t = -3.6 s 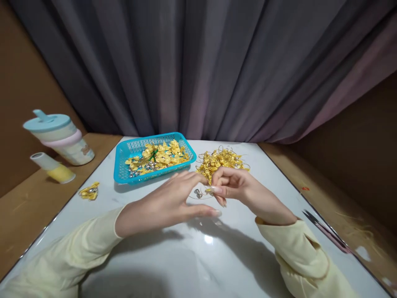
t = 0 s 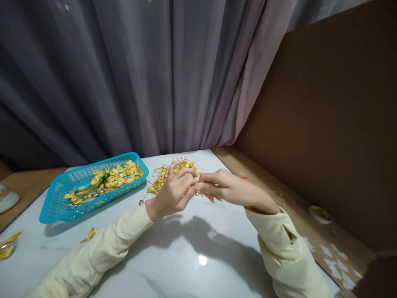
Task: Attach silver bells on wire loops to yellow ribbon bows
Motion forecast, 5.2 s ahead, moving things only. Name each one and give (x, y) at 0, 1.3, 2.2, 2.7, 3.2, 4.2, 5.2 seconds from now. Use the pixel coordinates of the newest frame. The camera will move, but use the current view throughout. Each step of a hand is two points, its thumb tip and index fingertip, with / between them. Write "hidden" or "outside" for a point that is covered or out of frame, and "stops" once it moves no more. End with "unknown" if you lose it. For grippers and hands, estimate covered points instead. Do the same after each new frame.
loose piece of yellow thread: (198, 184) (201, 178) (213, 170) hidden hidden hidden hidden
left hand: (197, 185)/(197, 192) (199, 176)/(197, 188) (199, 176)/(192, 189) (200, 177)/(192, 189) (200, 178)/(193, 191) (169, 166)/(174, 185) unknown
right hand: (198, 186)/(206, 198) (202, 180)/(199, 187) (216, 165)/(215, 171) unknown

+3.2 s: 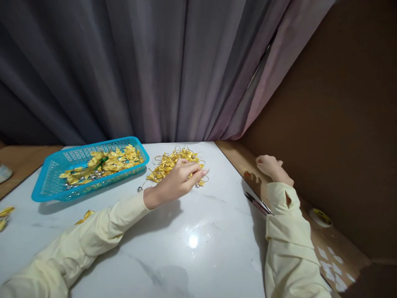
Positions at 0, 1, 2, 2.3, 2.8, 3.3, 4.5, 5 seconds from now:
yellow thread spool: hidden outside outside outside outside outside outside (109, 221)
left hand: (206, 171)/(197, 184) (173, 154)/(177, 176) unknown
right hand: (260, 163)/(255, 166) (178, 161)/(192, 186) outside outside outside outside unknown

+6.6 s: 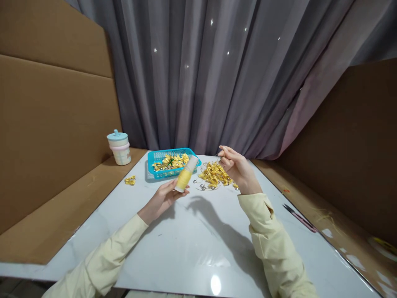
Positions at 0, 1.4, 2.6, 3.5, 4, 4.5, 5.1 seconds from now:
yellow thread spool: (185, 175) (174, 168) (178, 171) (184, 182) (199, 222) (194, 217) (193, 202)
left hand: (179, 180)/(186, 181) (172, 177)/(177, 176) (172, 176)/(178, 177) (174, 183)/(182, 190) (187, 213)/(187, 220) (184, 206)/(190, 213) (187, 194)/(186, 205)
right hand: (223, 151)/(221, 148) (191, 170)/(197, 180) (193, 167)/(193, 178) (182, 182)/(185, 187) (195, 166)/(201, 178) (197, 216)/(179, 201) (191, 181)/(193, 191)

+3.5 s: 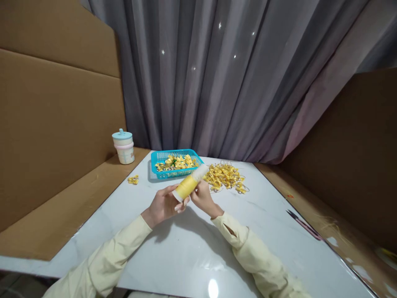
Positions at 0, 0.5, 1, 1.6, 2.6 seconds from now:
yellow thread spool: (190, 184) (204, 225) (199, 219) (197, 204) (180, 184)
left hand: (180, 184)/(188, 191) (192, 215)/(192, 222) (189, 208)/(194, 215) (191, 196)/(191, 206) (173, 178)/(171, 184)
right hand: (187, 183)/(190, 189) (201, 168)/(206, 180) (201, 218)/(184, 202) (197, 183)/(198, 193) (261, 150)/(262, 157)

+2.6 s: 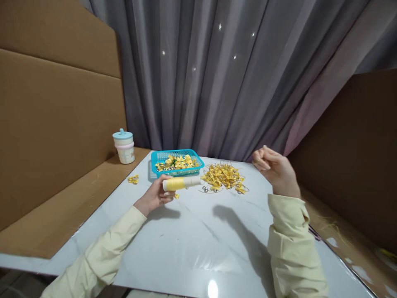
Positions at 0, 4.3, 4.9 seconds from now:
yellow thread spool: (180, 183) (131, 147) (164, 167)
left hand: (173, 178)/(171, 183) (124, 150)/(130, 151) (161, 177)/(168, 173)
right hand: (260, 150)/(262, 156) (248, 174)/(233, 167) (181, 186)/(183, 167)

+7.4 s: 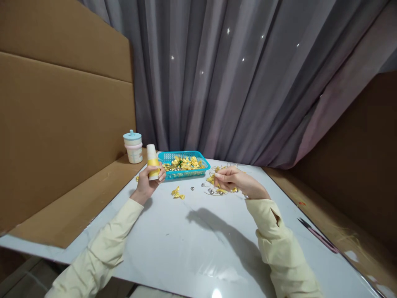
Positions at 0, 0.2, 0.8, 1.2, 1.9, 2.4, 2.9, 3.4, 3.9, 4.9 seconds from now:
yellow thread spool: (153, 162) (152, 162) (155, 162) (152, 162) (153, 167) (154, 167) (152, 166) (157, 173) (173, 192) (163, 172)
left hand: (159, 168)/(160, 167) (159, 168)/(160, 168) (161, 166)/(162, 163) (160, 163)/(158, 155) (157, 157)/(157, 161) (156, 158)/(159, 158) (152, 158)/(161, 156) (158, 166)/(171, 158) (181, 195)/(181, 194) (165, 161)/(169, 166)
right hand: (214, 175)/(216, 187) (217, 173)/(219, 185) (210, 187)/(215, 201) (202, 203)/(209, 213) (202, 201)/(210, 210) (212, 189)/(218, 197) (224, 174)/(228, 181) (235, 163)/(237, 171) (266, 152)/(265, 161) (279, 152)/(278, 163)

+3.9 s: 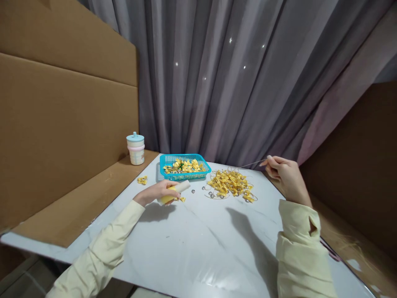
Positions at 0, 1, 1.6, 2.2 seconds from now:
yellow thread spool: (174, 193) (164, 174) (167, 189) (172, 193)
left hand: (181, 195)/(182, 195) (166, 163)/(170, 167) (170, 180)/(181, 172) (182, 188)/(189, 179)
right hand: (264, 156)/(264, 165) (276, 157)/(276, 167) (279, 160)/(278, 168) (332, 163)/(324, 165)

